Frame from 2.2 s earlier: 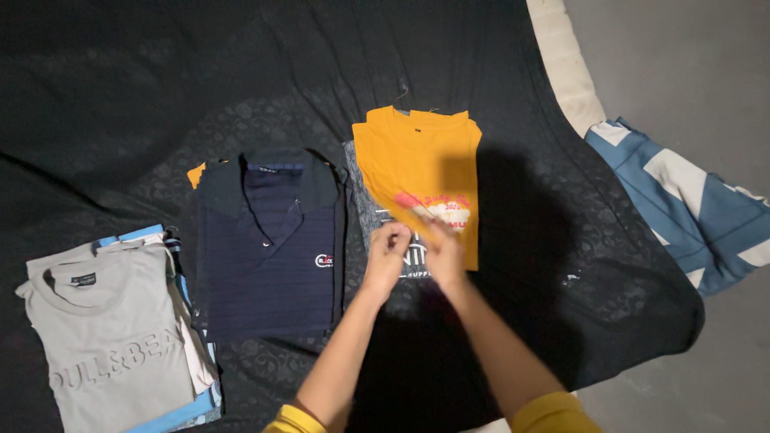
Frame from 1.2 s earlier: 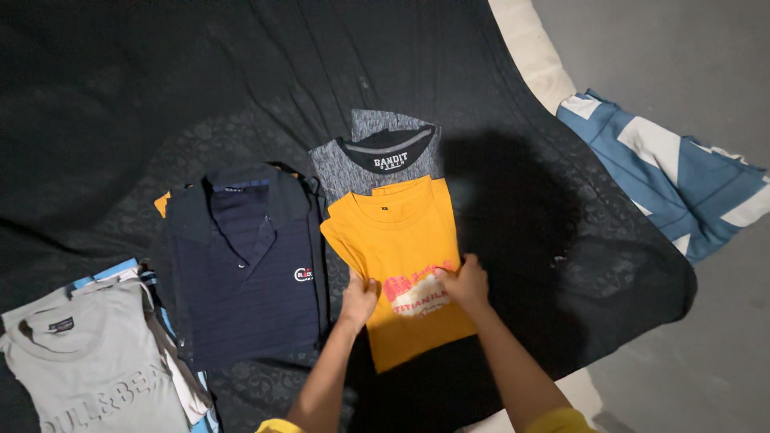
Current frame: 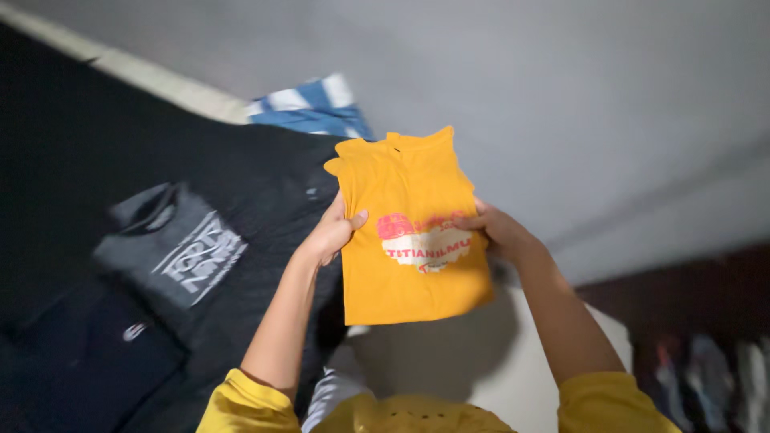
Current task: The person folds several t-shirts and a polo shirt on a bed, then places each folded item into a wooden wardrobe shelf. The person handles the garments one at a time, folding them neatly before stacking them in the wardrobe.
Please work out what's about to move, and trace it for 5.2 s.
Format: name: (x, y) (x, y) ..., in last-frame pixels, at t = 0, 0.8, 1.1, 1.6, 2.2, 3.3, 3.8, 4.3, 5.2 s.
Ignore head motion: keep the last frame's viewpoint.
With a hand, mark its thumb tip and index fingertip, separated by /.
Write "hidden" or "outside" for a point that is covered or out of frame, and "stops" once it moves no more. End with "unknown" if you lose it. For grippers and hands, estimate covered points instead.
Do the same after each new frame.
yellow t-shirt with heart print: (409, 229) (727, 384) outside outside outside outside outside outside hidden
left hand: (369, 215)/(365, 180) (680, 317)/(697, 285) (747, 329)/outside outside outside outside outside outside (523, 281)/(518, 261)
right hand: (455, 223)/(448, 204) (747, 415)/(755, 382) outside outside outside outside outside outside (603, 269)/(594, 257)

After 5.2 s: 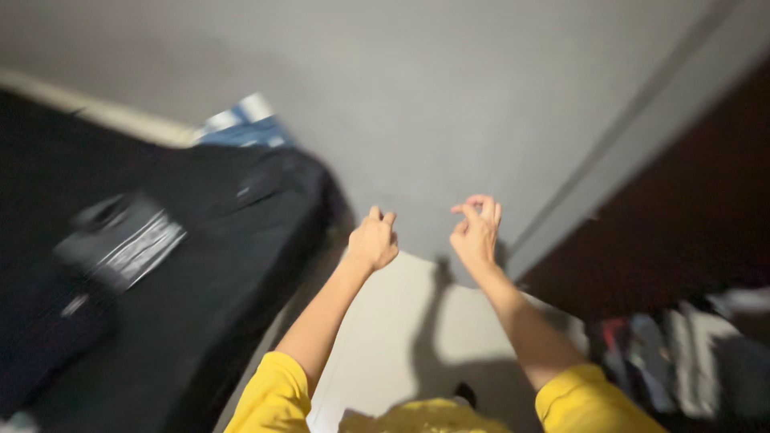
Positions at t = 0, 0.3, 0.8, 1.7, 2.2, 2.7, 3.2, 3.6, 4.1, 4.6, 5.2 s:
navy striped polo shirt: (42, 331) (42, 331) (42, 331) (42, 331) (42, 331) (31, 332) outside (76, 330) (61, 323) (58, 322) (66, 288)
left hand: (393, 238)/(392, 221) (260, 269)/(252, 250) (136, 303)/(120, 287) (95, 321)/(86, 318) (60, 389)/(33, 402) (27, 390)/(25, 403) outside (61, 390)/(63, 389) (46, 351)/(49, 369) (24, 343)/(38, 365) (12, 306)/(28, 318)
right hand: (468, 227)/(455, 213) (333, 213)/(315, 206) (190, 215)/(169, 214) (136, 231)/(119, 233) (126, 292)/(116, 295) (121, 332)/(134, 327) (97, 296)/(100, 295) (147, 316)/(162, 308) (89, 305)/(118, 303) (89, 301)/(115, 298) (96, 266)/(110, 267)

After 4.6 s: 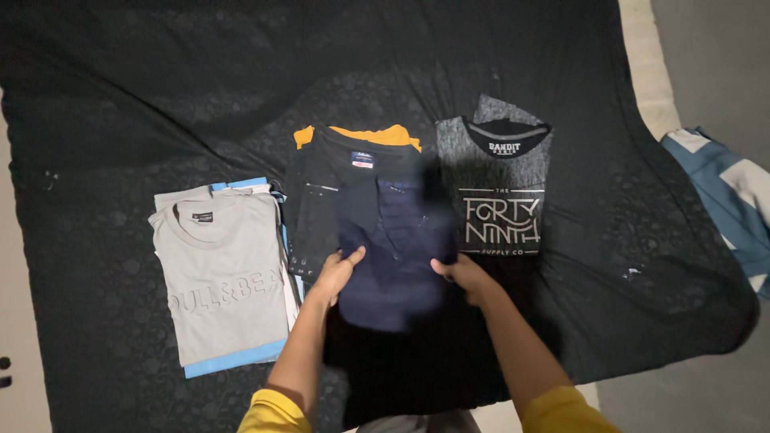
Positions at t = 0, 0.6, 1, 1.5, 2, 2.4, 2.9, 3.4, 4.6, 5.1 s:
navy striped polo shirt: (395, 253) (450, 275) (587, 330) outside outside outside outside outside outside outside
left hand: (362, 248)/(343, 249) (405, 253)/(388, 236) (552, 300)/(535, 264) outside outside outside outside outside outside outside
right hand: (430, 263)/(436, 257) (491, 286)/(485, 271) (617, 367)/(613, 332) outside outside outside outside outside outside outside

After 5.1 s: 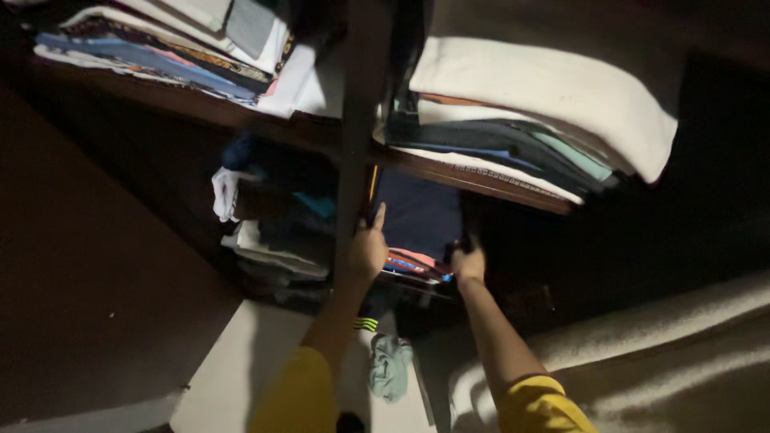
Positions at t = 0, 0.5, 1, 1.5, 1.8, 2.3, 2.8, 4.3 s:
left hand: (379, 236)/(382, 200) (358, 281)/(350, 251) (274, 355)/(260, 332) outside outside unknown
right hand: (457, 245)/(470, 230) (432, 276)/(445, 241) (351, 314)/(333, 299) outside outside unknown

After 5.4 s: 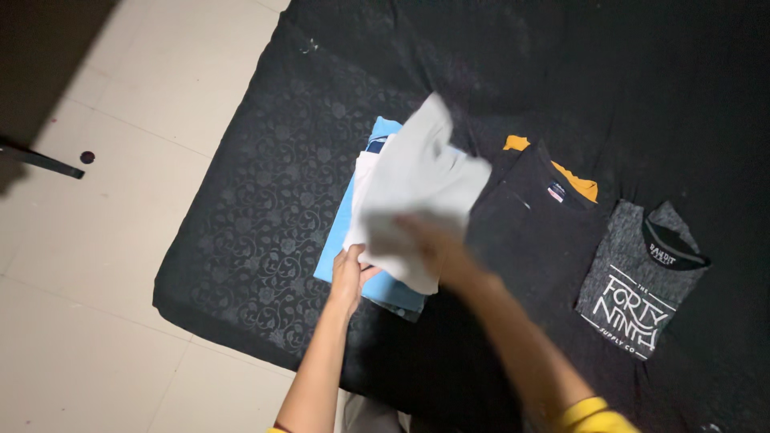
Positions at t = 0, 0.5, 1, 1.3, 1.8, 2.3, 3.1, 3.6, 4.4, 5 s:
black t-shirt with dashed line print: (529, 235) (529, 235) (529, 235) (529, 235) (529, 235) (529, 235) (534, 223) (548, 150) (465, 174) (395, 224)
stack of grey, white and blue shirts: (415, 192) (453, 171) (420, 196) (422, 188) (567, 188) (730, 268) (751, 291) (710, 187) (559, 210) (559, 210)
left hand: (360, 246)/(371, 238) (337, 269)/(315, 257) (374, 237)/(373, 250) (401, 227)/(398, 212) (356, 266)/(339, 254) (458, 271)/(449, 260) (521, 241)/(515, 247) (552, 152)/(541, 156) (448, 176)/(442, 185) (340, 268)/(316, 253)
right hand: (404, 247)/(396, 218) (492, 173)/(486, 162) (404, 254)/(400, 231) (423, 233)/(429, 236) (633, 198)/(607, 184) outside outside (752, 218)/(747, 213) (536, 218)/(543, 197) (419, 290)/(441, 272)

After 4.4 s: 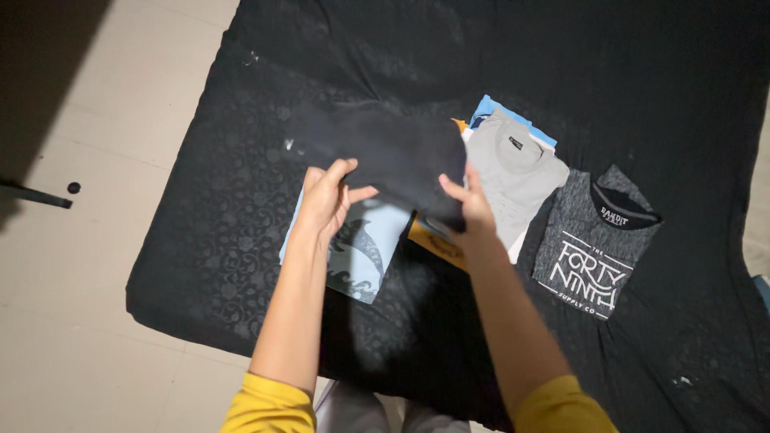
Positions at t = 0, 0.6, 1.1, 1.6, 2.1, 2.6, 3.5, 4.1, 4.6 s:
black t-shirt with dashed line print: (385, 156) (329, 203) (335, 198) (340, 204) (348, 211) (587, 420) hidden hidden hidden
left hand: (352, 157)/(352, 167) (292, 260)/(272, 250) (287, 241)/(274, 239) (287, 240)/(274, 244) (284, 240)/(291, 215) (402, 285)/(411, 284) outside outside outside
right hand: (445, 187)/(459, 169) (377, 276)/(400, 258) (381, 273)/(395, 268) (377, 281)/(393, 280) (394, 239)/(389, 237) (514, 335)/(505, 303) outside outside outside

